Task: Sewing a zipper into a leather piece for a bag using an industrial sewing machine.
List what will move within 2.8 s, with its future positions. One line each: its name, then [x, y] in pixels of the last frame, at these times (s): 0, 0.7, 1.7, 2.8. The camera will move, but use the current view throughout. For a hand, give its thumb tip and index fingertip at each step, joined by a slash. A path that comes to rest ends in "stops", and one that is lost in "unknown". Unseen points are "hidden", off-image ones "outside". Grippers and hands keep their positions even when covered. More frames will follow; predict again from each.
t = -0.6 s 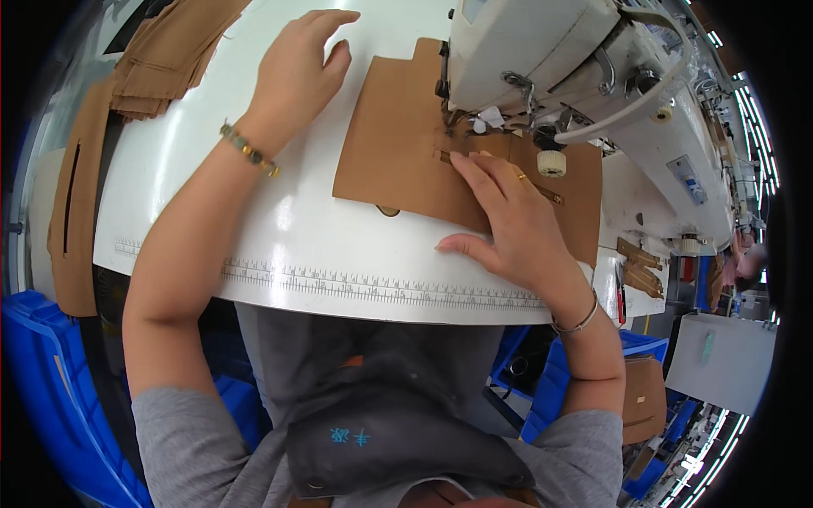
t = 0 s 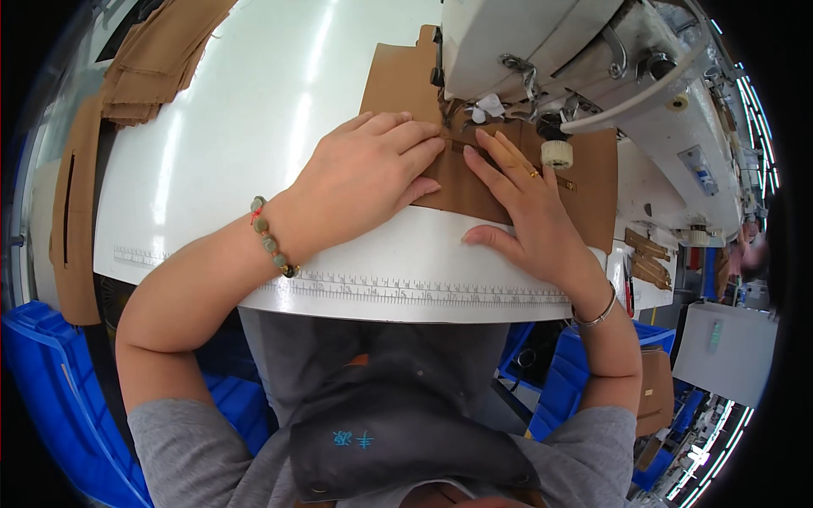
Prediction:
brown leather panel with zipper: [460, 165] [462, 159] [479, 154] [478, 156]
left hand: [430, 184]/[438, 144] [434, 174]/[442, 135] [446, 182]/[445, 147] [440, 177]/[449, 135]
right hand: [462, 237]/[469, 154] [465, 228]/[471, 137] [752, 229]/[746, 225] [725, 237]/[722, 233]

